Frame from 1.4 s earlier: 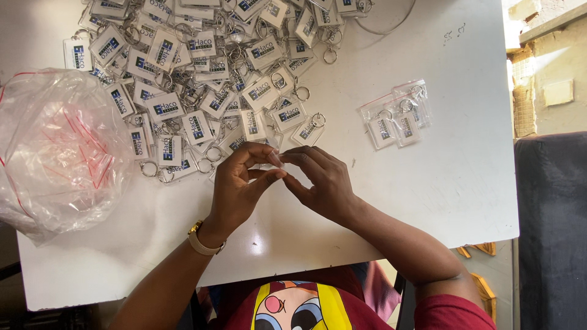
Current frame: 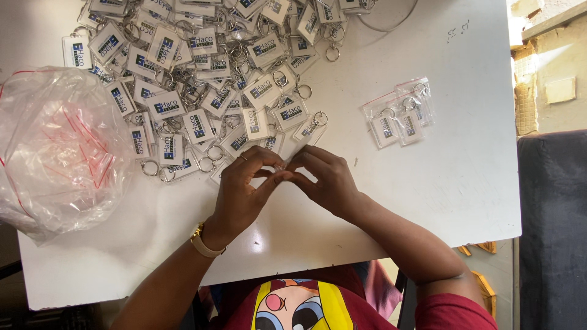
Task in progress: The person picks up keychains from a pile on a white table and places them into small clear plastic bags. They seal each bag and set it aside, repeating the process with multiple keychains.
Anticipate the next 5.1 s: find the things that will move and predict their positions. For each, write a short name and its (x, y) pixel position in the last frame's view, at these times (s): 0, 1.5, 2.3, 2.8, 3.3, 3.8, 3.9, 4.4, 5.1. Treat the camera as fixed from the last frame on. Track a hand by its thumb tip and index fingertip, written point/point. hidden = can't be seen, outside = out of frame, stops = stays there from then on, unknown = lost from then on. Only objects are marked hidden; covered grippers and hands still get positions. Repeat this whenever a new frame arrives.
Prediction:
small clear zip bag: (283, 169) (249, 150) (259, 132) (267, 139) (263, 135) (265, 135) (262, 133) (273, 148) (285, 167)
acrylic logo keychain: (309, 129) (311, 131) (302, 176) (289, 175) (291, 158) (281, 163) (276, 163) (276, 154) (284, 168)
left hand: (288, 172)/(285, 168) (216, 146)/(220, 145) (255, 147)/(258, 147) (270, 156)/(271, 163) (270, 155)/(271, 156) (269, 156)/(269, 155) (265, 154)/(265, 151) (275, 161)/(275, 158) (276, 173)/(279, 172)
right hand: (281, 170)/(288, 170) (296, 140)/(305, 106) (307, 186)/(297, 179) (294, 181)/(281, 180) (295, 165)/(288, 162) (284, 188)/(270, 161) (287, 189)/(268, 154) (285, 172)/(287, 158) (292, 165)/(293, 162)

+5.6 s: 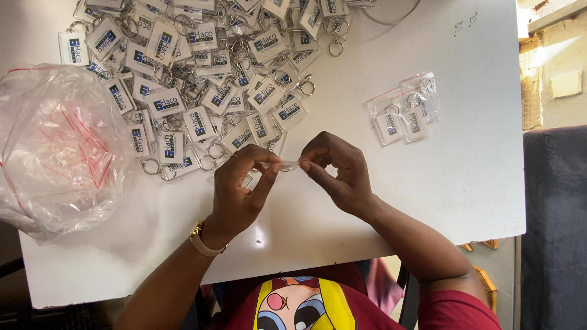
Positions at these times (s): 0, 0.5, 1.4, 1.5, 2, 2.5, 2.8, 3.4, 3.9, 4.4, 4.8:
small clear zip bag: (289, 165) (289, 169) (287, 165) (287, 162) (421, 86) (421, 99) stops
acrylic logo keychain: (289, 167) (289, 170) (287, 171) (289, 169) (419, 96) (422, 105) stops
left hand: (277, 163)/(279, 164) (285, 172)/(285, 173) (265, 159)/(266, 158) (259, 153)/(263, 153) (245, 143)/(252, 144) (246, 145)/(251, 144) (239, 142)/(243, 140) (241, 143)/(229, 128) (241, 150)/(231, 124) (257, 149)/(239, 124) (259, 147)/(237, 116)
right hand: (301, 161)/(302, 160) (290, 172)/(292, 169) (288, 180)/(297, 169) (294, 175)/(297, 164) (427, 95)/(433, 99) (468, 86)/(468, 77) (497, 65)/(489, 69) (291, 145)/(289, 133) (294, 145)/(291, 141) stops

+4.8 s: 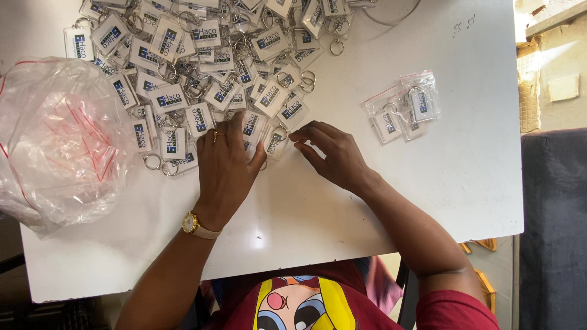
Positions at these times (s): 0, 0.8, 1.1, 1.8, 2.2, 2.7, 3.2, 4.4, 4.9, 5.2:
acrylic logo keychain: hidden (300, 160) (303, 162) (303, 160) (304, 160) (321, 167) (300, 191) (321, 166) (320, 166) (306, 167)
small clear zip bag: hidden hidden hidden hidden hidden (280, 155) (285, 159) (284, 152) (280, 141) (271, 136)
large clear plastic bag of zip bags: (64, 144) (64, 144) (60, 147) (60, 152) (57, 155) (62, 158) stops
left hand: (261, 143)/(241, 113) (187, 118)/(166, 96) (112, 163)/(108, 124) (104, 164)/(111, 142) (88, 160)/(99, 129) (267, 149)/(261, 146) (278, 157)/(275, 151) (288, 166)/(278, 169) (282, 159)/(279, 157) (279, 157)/(276, 157)
right hand: (296, 143)/(293, 139) (303, 157)/(285, 148) (309, 160)/(285, 152) (309, 158)/(287, 151) (307, 157)/(288, 151) (295, 165)/(304, 158) (289, 189)/(289, 180) (292, 164)/(304, 162) (289, 161)/(298, 161) (285, 169)/(290, 158)

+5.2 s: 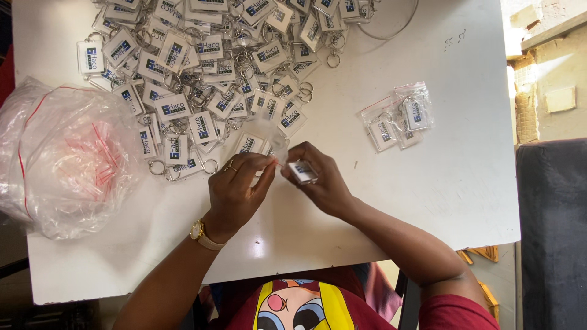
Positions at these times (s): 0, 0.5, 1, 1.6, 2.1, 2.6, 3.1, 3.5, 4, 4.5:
acrylic logo keychain: (303, 171) (291, 178) (289, 175) (279, 162) (275, 166) (271, 168) (272, 165) (266, 160) (281, 168) (280, 177)
small clear zip bag: (270, 141) (272, 147) (277, 157) (270, 151) (272, 156) (270, 160) (271, 163) (265, 157) (281, 166) (280, 177)
left hand: (276, 161)/(274, 160) (271, 160)/(271, 169) (281, 175)/(276, 177) (273, 163)/(268, 165) (275, 167)/(266, 166) (270, 165)/(266, 166) (270, 163)/(272, 159) (257, 157)/(255, 151) (273, 165)/(271, 161) (278, 169)/(276, 165)
right hand: (283, 173)/(288, 162) (285, 181)/(280, 184) (290, 186)/(280, 176) (285, 181)/(278, 153) (285, 186)/(293, 164) (295, 176)/(305, 158) (301, 160)/(307, 148) (301, 160)/(306, 147) (289, 173)/(290, 177) (286, 186)/(286, 172)

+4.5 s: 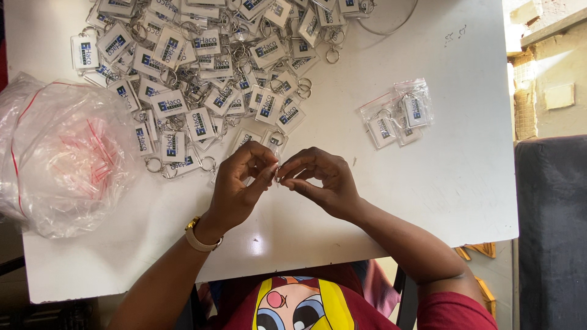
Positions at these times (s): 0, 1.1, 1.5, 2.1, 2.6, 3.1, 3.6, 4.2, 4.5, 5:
acrylic logo keychain: (278, 174) (278, 182) (275, 183) (284, 190) (295, 185) (297, 181) (288, 182) (282, 198) (281, 204) (284, 205)
small clear zip bag: (278, 174) (278, 182) (275, 183) (283, 191) (293, 186) (295, 182) (287, 185) (279, 208) (277, 217) (278, 216)
left hand: (276, 167)/(274, 163) (272, 183)/(274, 172) (271, 176)/(271, 167) (283, 184)/(282, 178) (292, 187)/(285, 184) (287, 183)/(293, 184) (280, 178)/(277, 182) (271, 177)/(269, 185) (271, 182)/(267, 188) (270, 182)/(267, 188)
right hand: (284, 184)/(284, 170) (281, 186)/(280, 165) (279, 194)/(272, 189) (288, 178)/(292, 179) (297, 172)/(305, 175) (301, 162)/(308, 167) (301, 168)/(306, 171) (301, 168)/(303, 166) stops

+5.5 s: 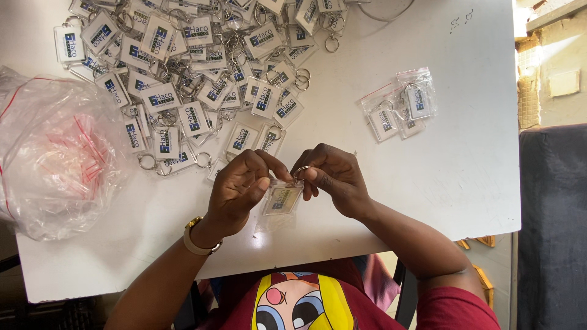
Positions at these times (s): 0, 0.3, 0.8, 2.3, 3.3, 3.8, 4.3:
acrylic logo keychain: (282, 200) (287, 205) (285, 184) (288, 188) (288, 177) (290, 175) (286, 193)
small clear zip bag: (279, 207) (285, 214) (284, 190) (287, 188) (287, 178) (290, 175) (286, 193)
left hand: (267, 183)/(263, 189) (269, 186)/(264, 192) (288, 184)/(282, 183) (284, 190)/(290, 197) (288, 179)/(287, 176) (286, 183)/(286, 184) (284, 186)/(284, 189)
right hand: (307, 170)/(303, 176) (312, 165)/(305, 175) (301, 171)/(299, 174) (302, 176)/(302, 185) (306, 164)/(304, 164) (302, 164)/(301, 160) (287, 193)/(285, 182)

